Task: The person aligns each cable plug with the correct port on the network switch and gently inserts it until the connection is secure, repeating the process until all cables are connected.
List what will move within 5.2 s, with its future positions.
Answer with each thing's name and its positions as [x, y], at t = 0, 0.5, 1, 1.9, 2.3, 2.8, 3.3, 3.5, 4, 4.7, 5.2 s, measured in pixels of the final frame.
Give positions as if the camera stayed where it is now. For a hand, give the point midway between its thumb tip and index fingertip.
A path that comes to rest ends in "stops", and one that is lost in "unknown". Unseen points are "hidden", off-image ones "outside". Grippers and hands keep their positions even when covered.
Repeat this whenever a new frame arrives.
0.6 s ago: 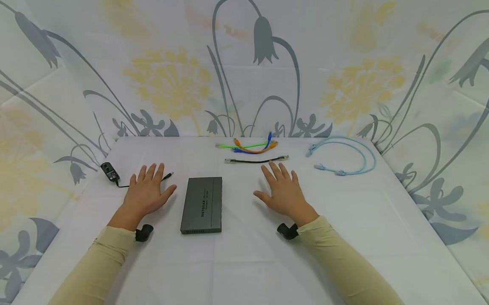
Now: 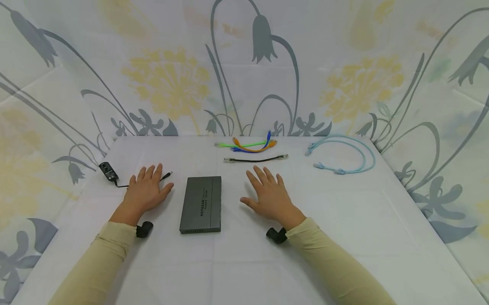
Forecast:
black power adapter with cord: [109, 173] [109, 173] [109, 173] [109, 173] [109, 172] [109, 172] [111, 173] [112, 173] [113, 172] [118, 177] [119, 177]
left hand: [169, 174] [168, 174] [167, 175] [168, 175] [168, 176] [170, 181] [169, 190] [170, 194] [168, 199] [172, 214] [172, 217]

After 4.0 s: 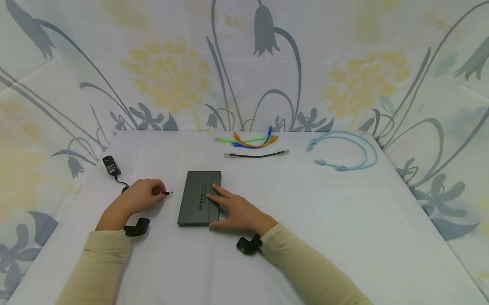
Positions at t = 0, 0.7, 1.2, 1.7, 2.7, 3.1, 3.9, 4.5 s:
black power adapter with cord: [112, 167] [118, 171] stops
left hand: [168, 194] [172, 209] [172, 213] [173, 215] stops

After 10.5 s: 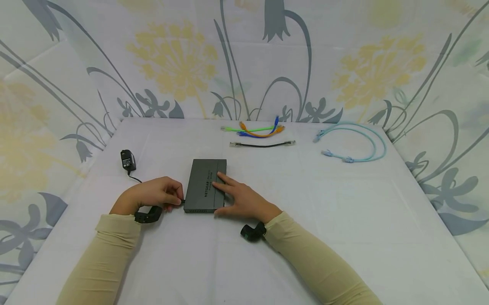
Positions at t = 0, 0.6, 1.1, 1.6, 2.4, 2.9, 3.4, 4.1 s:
dark gray network switch: [206, 186] [206, 186] [206, 186] [204, 184] hidden hidden [189, 172] [190, 173]
black power adapter with cord: [128, 161] [129, 162] [128, 162] [129, 161] [141, 164] stops
left hand: [183, 204] [185, 205] [185, 204] [184, 202] [174, 187] [169, 185] [192, 172] [203, 179]

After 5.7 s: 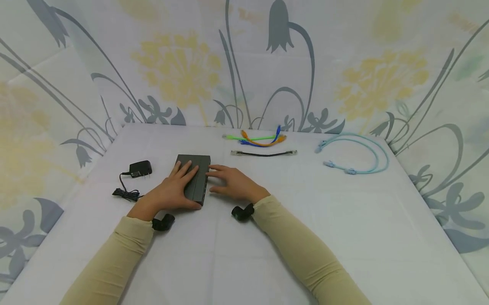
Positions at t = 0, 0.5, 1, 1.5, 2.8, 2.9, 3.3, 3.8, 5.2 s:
short black ethernet cable: [264, 156] [264, 156] [264, 156] [264, 156] [265, 168] [265, 169] [265, 170] [264, 171] [254, 183]
right hand: [210, 182] [221, 171] [235, 161] [243, 160] [248, 165] [248, 165] [247, 165] [241, 166] [231, 185]

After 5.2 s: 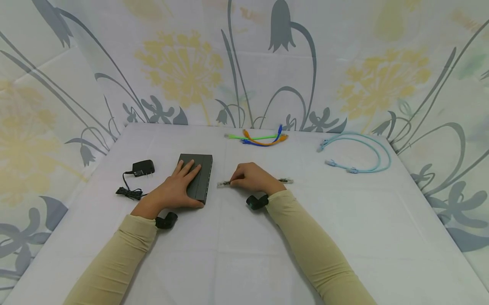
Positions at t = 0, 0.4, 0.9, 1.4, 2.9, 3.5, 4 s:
short black ethernet cable: [256, 181] [255, 186] [254, 190] [250, 194] [243, 195] stops
right hand: [233, 184] [232, 188] [231, 191] [226, 197] [222, 198] stops

